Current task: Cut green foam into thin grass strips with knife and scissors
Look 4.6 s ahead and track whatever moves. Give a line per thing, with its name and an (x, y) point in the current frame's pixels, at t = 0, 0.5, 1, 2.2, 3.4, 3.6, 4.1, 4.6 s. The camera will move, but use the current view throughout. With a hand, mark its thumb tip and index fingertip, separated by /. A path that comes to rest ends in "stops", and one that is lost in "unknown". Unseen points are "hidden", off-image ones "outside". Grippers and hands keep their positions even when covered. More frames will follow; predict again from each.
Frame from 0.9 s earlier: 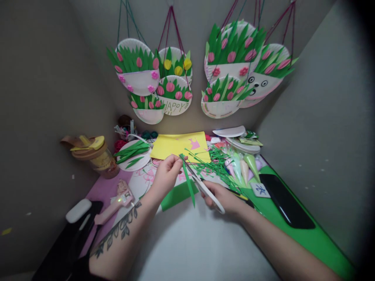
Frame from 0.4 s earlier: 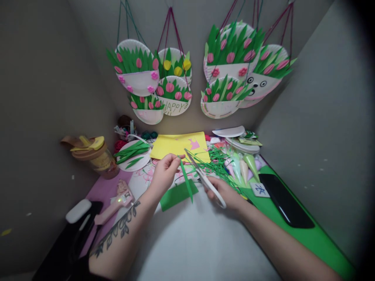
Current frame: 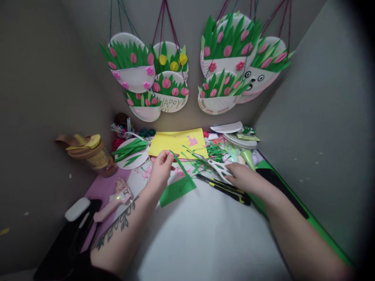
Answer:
white-handled scissors: (216, 166) (225, 171) stops
thin green foam grass strip: (183, 169) (197, 180) (199, 173) (193, 173) (198, 176) (198, 174) (196, 173) (192, 168)
left hand: (175, 153)/(173, 159) (193, 164)/(189, 170) (207, 176)/(203, 176) (200, 170)/(191, 172) (199, 175)/(197, 177) (202, 177)/(200, 182) (196, 170)/(193, 172) (187, 163)/(182, 169)
right hand: (226, 175)/(225, 172) (201, 185)/(198, 190) (201, 181)/(207, 189) (201, 183)/(204, 186) (203, 178)/(200, 173) (202, 180)/(200, 183) (205, 183)/(202, 185) (204, 177)/(203, 174)

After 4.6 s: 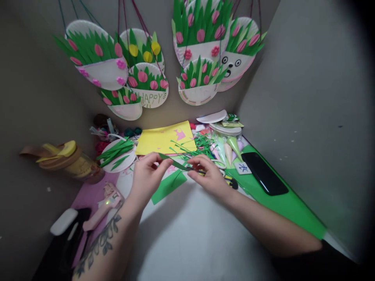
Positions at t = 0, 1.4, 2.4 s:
left hand: (169, 160)/(165, 167) (157, 165)/(156, 156) (171, 207)/(164, 193)
right hand: (189, 171)/(188, 168) (181, 166)/(182, 170) (155, 149)/(157, 144)

